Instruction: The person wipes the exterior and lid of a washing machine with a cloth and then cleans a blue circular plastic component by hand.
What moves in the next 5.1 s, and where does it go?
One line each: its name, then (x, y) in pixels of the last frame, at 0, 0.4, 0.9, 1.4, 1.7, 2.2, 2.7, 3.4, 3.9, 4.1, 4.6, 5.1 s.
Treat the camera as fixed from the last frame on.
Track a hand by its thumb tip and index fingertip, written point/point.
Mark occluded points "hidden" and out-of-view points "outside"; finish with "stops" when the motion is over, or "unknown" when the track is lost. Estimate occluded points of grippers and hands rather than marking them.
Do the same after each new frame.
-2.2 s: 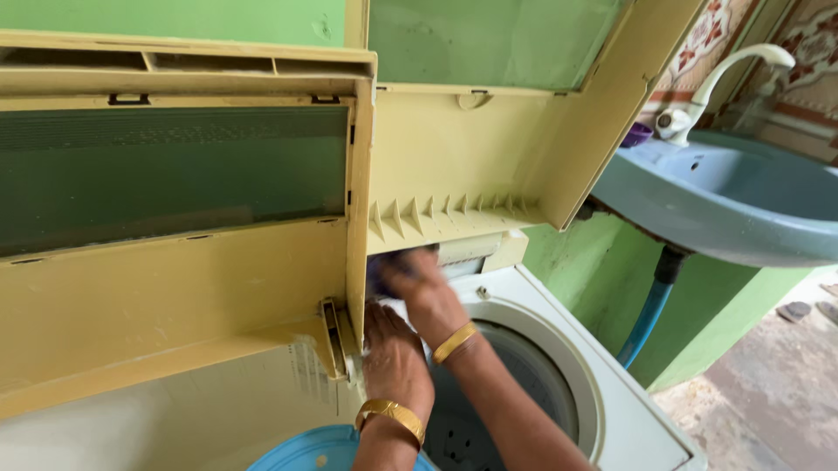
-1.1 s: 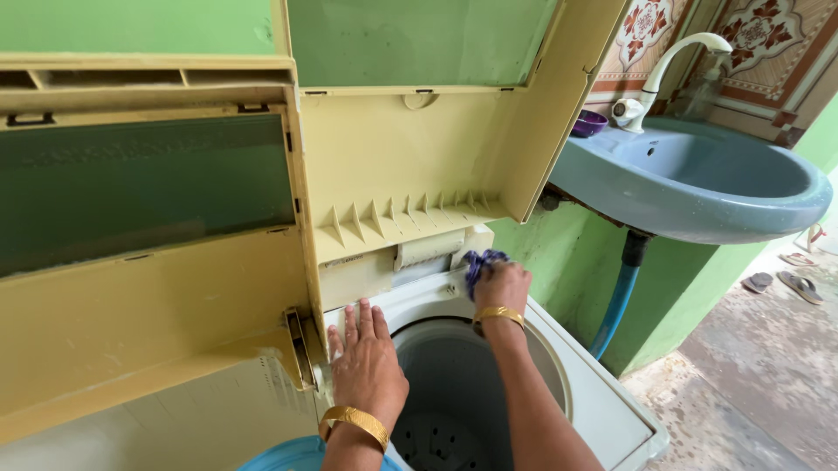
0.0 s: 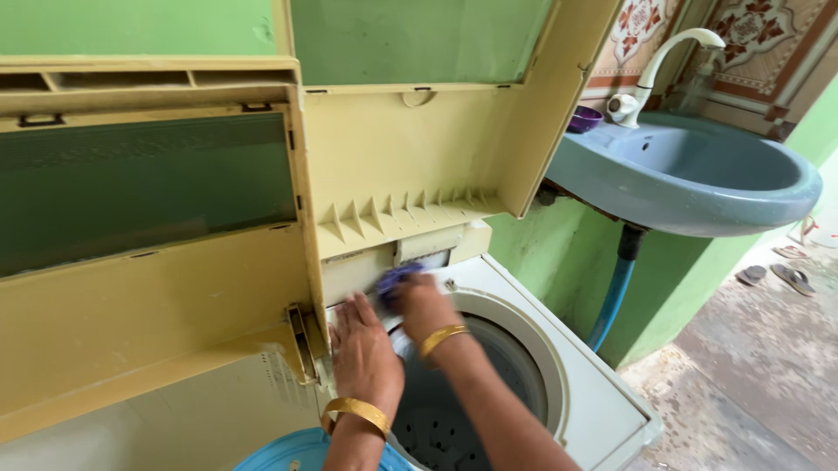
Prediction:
purple patterned cloth: (394, 285) (394, 289) (406, 287) (378, 377) (390, 417) (392, 284) (483, 266) (490, 262) (477, 260) (487, 259) (397, 281) (407, 289)
left hand: (386, 348)/(354, 290) (379, 336)/(364, 292) (380, 329)/(373, 298) (369, 286)/(370, 286) (403, 320)/(394, 313) (384, 340)/(378, 299) (384, 353)/(381, 302) (381, 350)/(380, 303) (382, 349)/(379, 304) (381, 347)/(380, 302) (380, 348)/(373, 318) (369, 339)/(364, 328)
right hand: (411, 298)/(405, 294) (420, 303)/(401, 288) (418, 302)/(408, 292) (373, 357)/(364, 333) (400, 412)/(390, 402) (392, 320)/(384, 296) (484, 279)/(485, 273) (482, 284)/(477, 275) (485, 281)/(478, 274) (486, 277)/(479, 267) (400, 308)/(396, 293) (408, 310)/(394, 297)

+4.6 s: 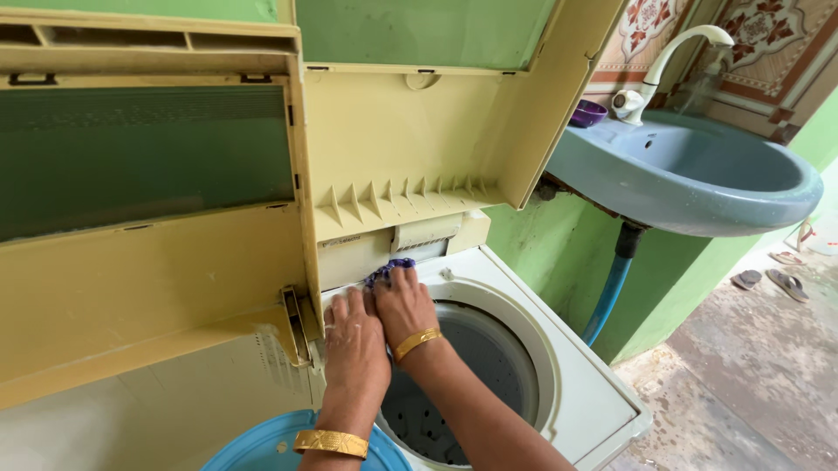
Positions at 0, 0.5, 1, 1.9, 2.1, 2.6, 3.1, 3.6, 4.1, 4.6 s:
purple patterned cloth: (390, 272) (400, 280) (382, 309) (436, 277) (433, 281) (473, 250) (458, 253) (377, 276) (376, 286) (350, 244)
left hand: (372, 339)/(365, 309) (361, 329)/(356, 319) (357, 332)/(356, 318) (358, 334)/(356, 303) (359, 332)/(356, 302) (367, 334)/(361, 297) (370, 334)/(377, 291) (382, 327)/(365, 274) (352, 292)/(332, 273) (336, 262)/(341, 281)
right hand: (393, 299)/(389, 283) (401, 301)/(387, 288) (382, 305)/(379, 304) (440, 294)/(434, 280) (442, 298)/(435, 283) (460, 266)/(464, 258) (454, 275)/(451, 261) (387, 284)/(387, 272) (379, 274)/(387, 266) (335, 288)/(329, 248)

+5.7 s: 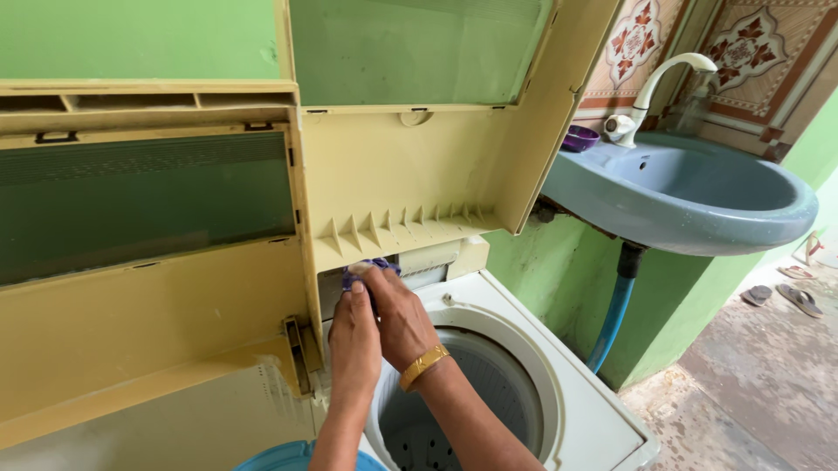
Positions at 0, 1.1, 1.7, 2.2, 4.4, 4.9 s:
purple patterned cloth: (371, 272) (447, 218) (416, 243) (540, 5) (462, 157) (344, 140)
left hand: (357, 288)/(370, 296) (367, 319)/(362, 259) (371, 309)/(364, 296) (415, 229)/(409, 174) (361, 270)/(367, 219) (370, 291)/(362, 233)
right hand: (359, 301)/(357, 273) (447, 254)/(431, 225) (428, 253)/(427, 224) (542, 13)/(560, 4) (468, 167)/(469, 146) (334, 182)/(322, 143)

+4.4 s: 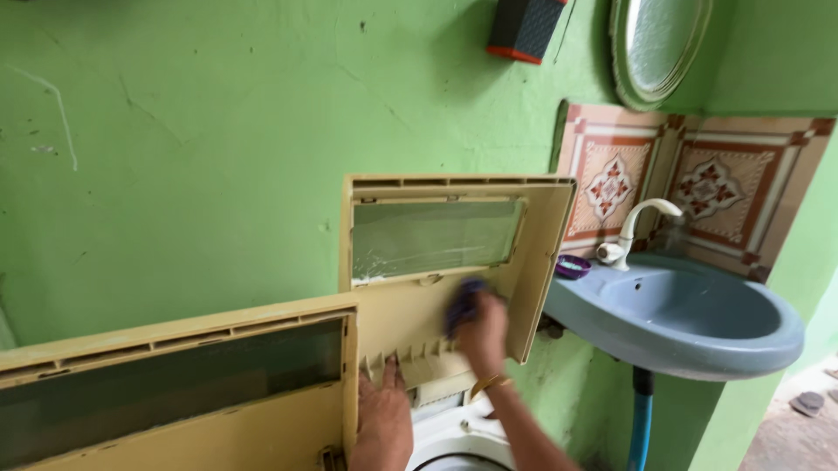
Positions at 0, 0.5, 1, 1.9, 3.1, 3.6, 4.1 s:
purple patterned cloth: (463, 305) (369, 309) (383, 358) (526, 219) (480, 346) (438, 349) (380, 316)
left hand: (383, 408)/(387, 360) (390, 431)/(383, 375) (400, 418)/(400, 384) (421, 397)/(418, 353) (412, 416)/(419, 361) (388, 453)/(386, 401) (390, 440)/(373, 393)
right hand: (469, 313)/(469, 295) (362, 342)/(353, 313) (390, 365)/(392, 351) (525, 264)/(532, 239) (480, 347)/(484, 331) (444, 363)/(440, 348) (371, 334)/(372, 316)

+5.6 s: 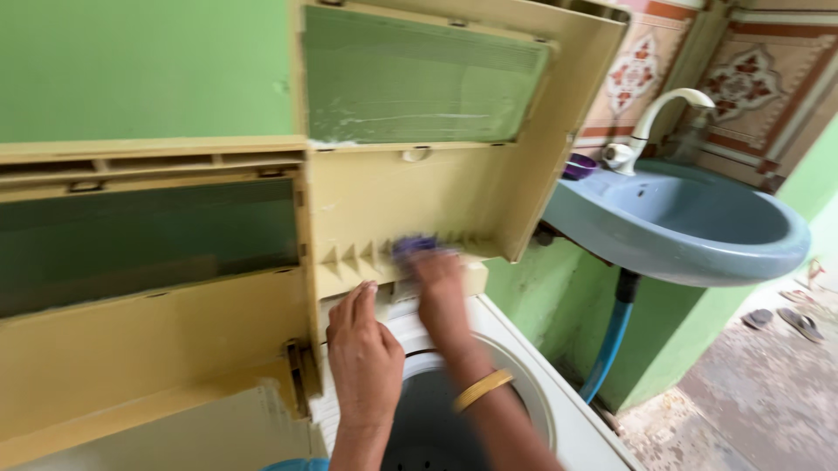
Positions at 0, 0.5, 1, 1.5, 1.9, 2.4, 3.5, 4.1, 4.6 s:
purple patterned cloth: (416, 254) (456, 283) (425, 299) (396, 314) (477, 291) (462, 302) outside outside (570, 381)
left hand: (371, 322)/(366, 284) (372, 309)/(360, 293) (365, 304)/(357, 299) (390, 330)/(377, 322) (397, 333)/(382, 324) (393, 329)/(372, 322) (383, 405)/(378, 430) (468, 467)/(450, 432) outside/(550, 430)
right hand: (432, 285)/(415, 252) (453, 290)/(469, 273) (345, 359)/(343, 328) (403, 338)/(395, 327) (481, 307)/(478, 295) (468, 320)/(459, 307) outside outside (571, 421)/(559, 395)

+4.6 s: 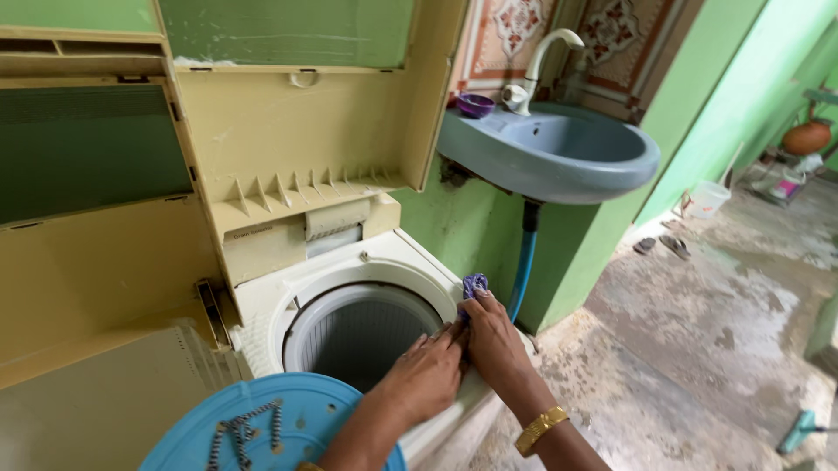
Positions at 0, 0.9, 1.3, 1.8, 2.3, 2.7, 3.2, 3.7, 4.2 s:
purple patterned cloth: (473, 289) (428, 267) (484, 336) (385, 247) (303, 273) (305, 361) (272, 377) (327, 300) (372, 235)
blue perforated plastic disc: (272, 445) (272, 445) (272, 445) (272, 445) (272, 445) (272, 445) outside (290, 403) (360, 326)
left hand: (459, 361)/(457, 330) (417, 332)/(410, 296) (401, 346)/(392, 311) (293, 322)/(278, 285) (274, 313)/(260, 272) (272, 304)/(260, 272) (285, 285)/(287, 269) (293, 309)/(277, 322) (306, 316)/(305, 300)
right hand: (474, 321)/(464, 303) (436, 285)/(429, 272) (486, 359)/(483, 350) (389, 254)/(390, 238) (302, 282)/(295, 265) (302, 363)/(285, 354) (244, 456)/(257, 398) (320, 337)/(328, 328) (362, 243)/(362, 221)

